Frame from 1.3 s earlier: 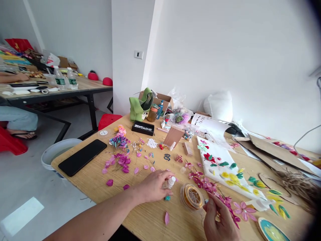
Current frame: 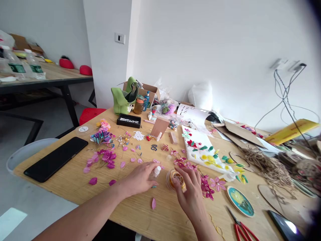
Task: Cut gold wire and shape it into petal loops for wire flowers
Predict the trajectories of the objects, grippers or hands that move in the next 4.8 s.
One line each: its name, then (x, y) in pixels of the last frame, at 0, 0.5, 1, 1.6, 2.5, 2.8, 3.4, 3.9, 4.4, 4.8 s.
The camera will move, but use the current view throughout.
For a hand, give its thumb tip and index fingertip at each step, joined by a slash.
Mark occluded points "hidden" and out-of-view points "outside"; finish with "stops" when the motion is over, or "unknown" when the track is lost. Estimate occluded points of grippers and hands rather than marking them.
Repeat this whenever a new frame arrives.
small clear spray bottle with white nozzle: (155, 173) (154, 168) (182, 147) (150, 155) (149, 152) (151, 154) (157, 162) (154, 159) (156, 161) (157, 161)
small clear bottle cap: (168, 158) (168, 158) (168, 158) (168, 158) (168, 158) (170, 155) (163, 154) (159, 153) (160, 157) (161, 157)
left hand: (157, 185)/(163, 166) (155, 176)/(159, 161) (157, 163)/(151, 145) (156, 163)/(154, 154) (154, 159)/(151, 151) (155, 159)/(153, 149) (159, 166)/(162, 155) (158, 164)/(160, 154) (160, 167)/(162, 156) (157, 166)/(160, 155)
right hand: (176, 180)/(176, 170) (156, 171)/(156, 170) (182, 145)/(183, 147) (183, 168)/(184, 160) (181, 162)/(177, 159) (170, 157)/(169, 158) (164, 154)/(162, 152) (161, 153)/(160, 153) (163, 157)/(163, 157) (163, 157)/(162, 157)

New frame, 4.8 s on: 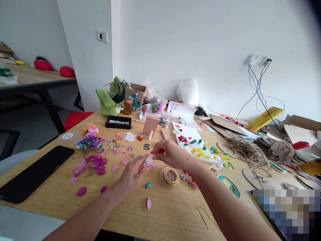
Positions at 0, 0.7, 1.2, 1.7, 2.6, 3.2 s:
small clear spray bottle with white nozzle: (148, 160) (165, 130) (161, 135) stops
small clear bottle cap: (151, 156) hidden hidden (164, 131) stops
left hand: (149, 166)/(151, 154) (145, 160)/(138, 143) (143, 161)/(140, 146) (144, 161)/(143, 148) (146, 164)/(145, 150) (145, 165)/(146, 151)
right hand: (153, 156)/(152, 156) (166, 130)/(166, 126) (160, 133)/(162, 127) (173, 127)/(175, 120) (217, 174)/(213, 160) (217, 212)/(204, 199)

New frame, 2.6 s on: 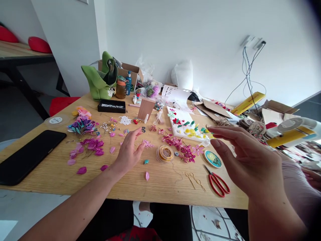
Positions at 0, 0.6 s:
right hand: (212, 142)/(209, 131) (210, 170)/(201, 161)

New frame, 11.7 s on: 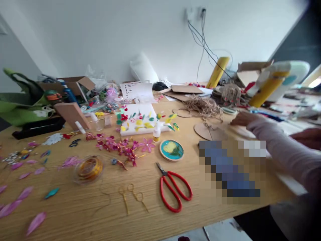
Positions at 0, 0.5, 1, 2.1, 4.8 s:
twisted gold wire loop: hidden hidden outside hidden (65, 198)

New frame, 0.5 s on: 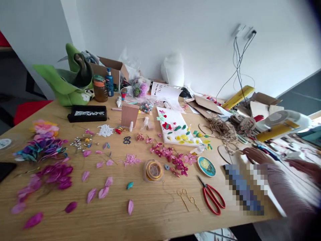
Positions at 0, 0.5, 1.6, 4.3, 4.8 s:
twisted gold wire loop: hidden (109, 205) hidden (141, 192) (141, 192)

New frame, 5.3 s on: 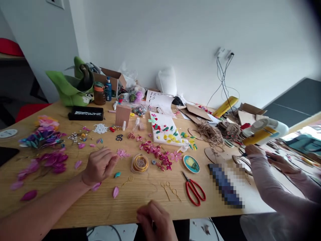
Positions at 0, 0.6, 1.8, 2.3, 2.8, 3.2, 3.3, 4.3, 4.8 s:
twisted gold wire loop: (127, 181) (127, 176) (125, 156) (125, 160) (124, 159) (125, 161) (125, 159) (124, 156) (125, 159)
left hand: (116, 156)/(118, 161) (115, 152)/(117, 156) (122, 152)/(121, 159) (125, 157)/(121, 163) (125, 156)/(119, 164) (125, 157)/(122, 165) (125, 155)/(122, 164) (125, 151)/(120, 162) (127, 154)/(122, 163)
right hand: (138, 206)/(134, 210) (136, 185)/(133, 185) (125, 155)/(126, 162) (124, 160)/(125, 168) (124, 155)/(125, 167) (123, 154)/(127, 167) (126, 151)/(128, 165) (127, 150)/(127, 164) (124, 153)/(127, 167)

